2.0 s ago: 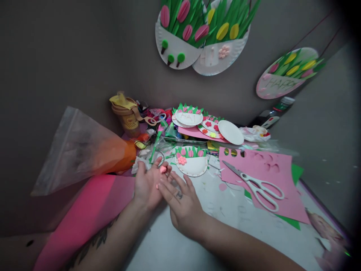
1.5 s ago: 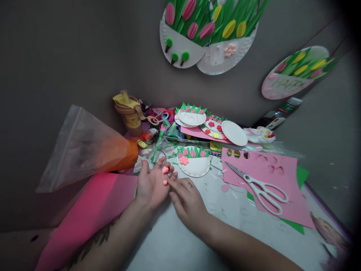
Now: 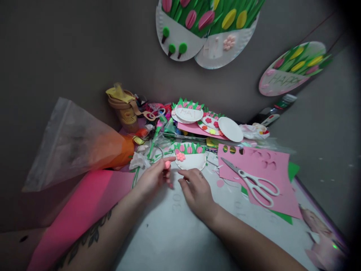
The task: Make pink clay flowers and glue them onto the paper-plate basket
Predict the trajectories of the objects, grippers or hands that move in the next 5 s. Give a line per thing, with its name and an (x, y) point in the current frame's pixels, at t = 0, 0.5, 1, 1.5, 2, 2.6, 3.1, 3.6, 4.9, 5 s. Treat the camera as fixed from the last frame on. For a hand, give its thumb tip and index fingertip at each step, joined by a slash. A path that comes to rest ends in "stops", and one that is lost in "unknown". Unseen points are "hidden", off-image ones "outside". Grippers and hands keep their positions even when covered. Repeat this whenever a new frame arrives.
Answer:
large piece of pink clay: (168, 164) (182, 177) (156, 197) (155, 195) (157, 200) (163, 200) (155, 210) (216, 190) (188, 176) (185, 175)
left hand: (168, 160)/(174, 159) (181, 177)/(179, 167) (125, 162)/(149, 148) (122, 166)/(146, 149) (122, 176)/(142, 145) (139, 167)/(155, 147) (134, 170)/(157, 147) (202, 229)/(215, 191) (191, 180)/(190, 179) (186, 175)/(186, 175)
right hand: (182, 180)/(177, 172) (182, 181)/(178, 173) (151, 253)/(160, 197) (156, 261)/(160, 194) outside/(162, 193) outside/(166, 196) outside/(161, 202) (245, 165)/(225, 137) (201, 161)/(190, 156) (195, 169)/(187, 163)

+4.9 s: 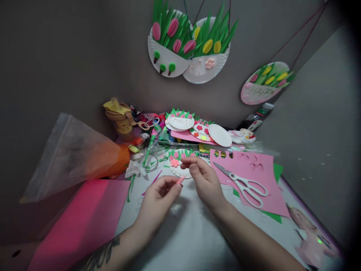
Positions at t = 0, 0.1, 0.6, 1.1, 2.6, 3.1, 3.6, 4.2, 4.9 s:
large piece of pink clay: (180, 181) (177, 180) (177, 181) (179, 182) (172, 181) (158, 188) (167, 182) (164, 175) (165, 173)
left hand: (182, 184)/(182, 184) (177, 180)/(178, 180) (179, 179)/(182, 181) (179, 181)/(180, 188) (173, 175)/(174, 189) (154, 160)/(163, 163) (153, 164)/(165, 163) (141, 165)/(162, 162) (141, 165)/(161, 161)
right hand: (190, 166)/(181, 162) (184, 173)/(178, 169) (184, 180)/(178, 182) (181, 181)/(176, 183) (178, 179)/(172, 177) (175, 179)/(169, 181) (171, 186)/(162, 185) (154, 220)/(152, 194) (151, 218)/(151, 191)

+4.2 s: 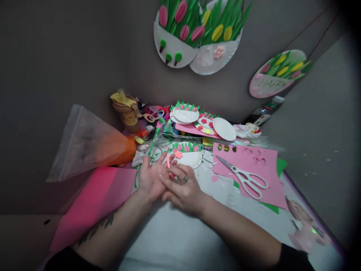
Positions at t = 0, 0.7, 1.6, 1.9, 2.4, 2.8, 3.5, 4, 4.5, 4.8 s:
left hand: (147, 154)/(167, 152) (147, 154)/(166, 151) (143, 153)/(164, 149) (144, 154)/(164, 150) (143, 154)/(163, 150) (144, 155)/(163, 151) (143, 153)/(160, 150) (146, 153)/(164, 151) (142, 153)/(159, 151) (142, 153)/(159, 151)
right hand: (159, 201)/(158, 179) (157, 200)/(157, 176) (157, 201)/(157, 176) (155, 206)/(156, 179) (155, 203)/(155, 179) (154, 203)/(156, 177) (163, 190)/(157, 181) (166, 182)/(161, 176) (154, 200)/(156, 173) (154, 200)/(155, 174)

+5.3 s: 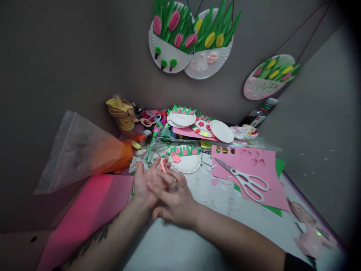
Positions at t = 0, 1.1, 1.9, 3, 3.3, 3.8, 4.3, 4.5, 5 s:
large piece of pink clay: (163, 166) (160, 166) (161, 167) (164, 168) (153, 163) hidden hidden hidden (171, 175)
small pink clay ball: hidden (154, 185) (153, 183) (163, 185) (167, 185) (171, 186) stops
left hand: (138, 159)/(157, 156) (139, 157)/(157, 154) (139, 157)/(158, 153) (142, 159)/(160, 155) (149, 154)/(154, 151) (166, 178)/(170, 173) (167, 183)/(170, 177) (166, 183)/(170, 177) (170, 173)/(169, 155)
right hand: (151, 215)/(152, 184) (154, 210)/(154, 184) (150, 215)/(153, 182) (162, 189)/(158, 182) (170, 181)/(167, 178) (171, 189)/(171, 187) (171, 192)/(170, 187) (173, 189)/(170, 187) (177, 177)/(174, 167)

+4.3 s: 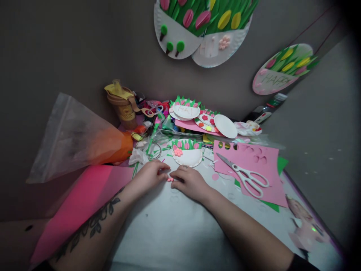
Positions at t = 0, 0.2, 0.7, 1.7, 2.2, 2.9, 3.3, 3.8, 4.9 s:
large piece of pink clay: hidden hidden (172, 168) (175, 170) (170, 167) (165, 163) (159, 158) stops
small pink clay ball: hidden hidden hidden hidden (185, 164) (167, 169) (157, 172) hidden (155, 172)
left hand: (168, 176)/(170, 169) (166, 176)/(170, 170) (171, 166)/(171, 147) (173, 169)/(172, 149) (174, 162)/(174, 156) (140, 148)/(160, 150) (134, 147)/(153, 146) stops
right hand: (171, 185)/(170, 179) (173, 182)/(170, 179) (179, 170)/(176, 160) (176, 170)/(172, 167) (187, 163)/(182, 161) (156, 194)/(156, 173) (154, 197)/(156, 171) (152, 201)/(153, 173) (152, 208)/(154, 172)

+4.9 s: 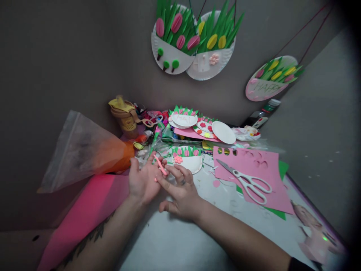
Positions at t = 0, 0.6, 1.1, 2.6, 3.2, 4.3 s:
right hand: (153, 216)/(154, 180) (153, 217)/(153, 181) (152, 219)/(152, 183) (150, 221)/(150, 184) (152, 213)/(151, 180) (153, 208)/(154, 180)

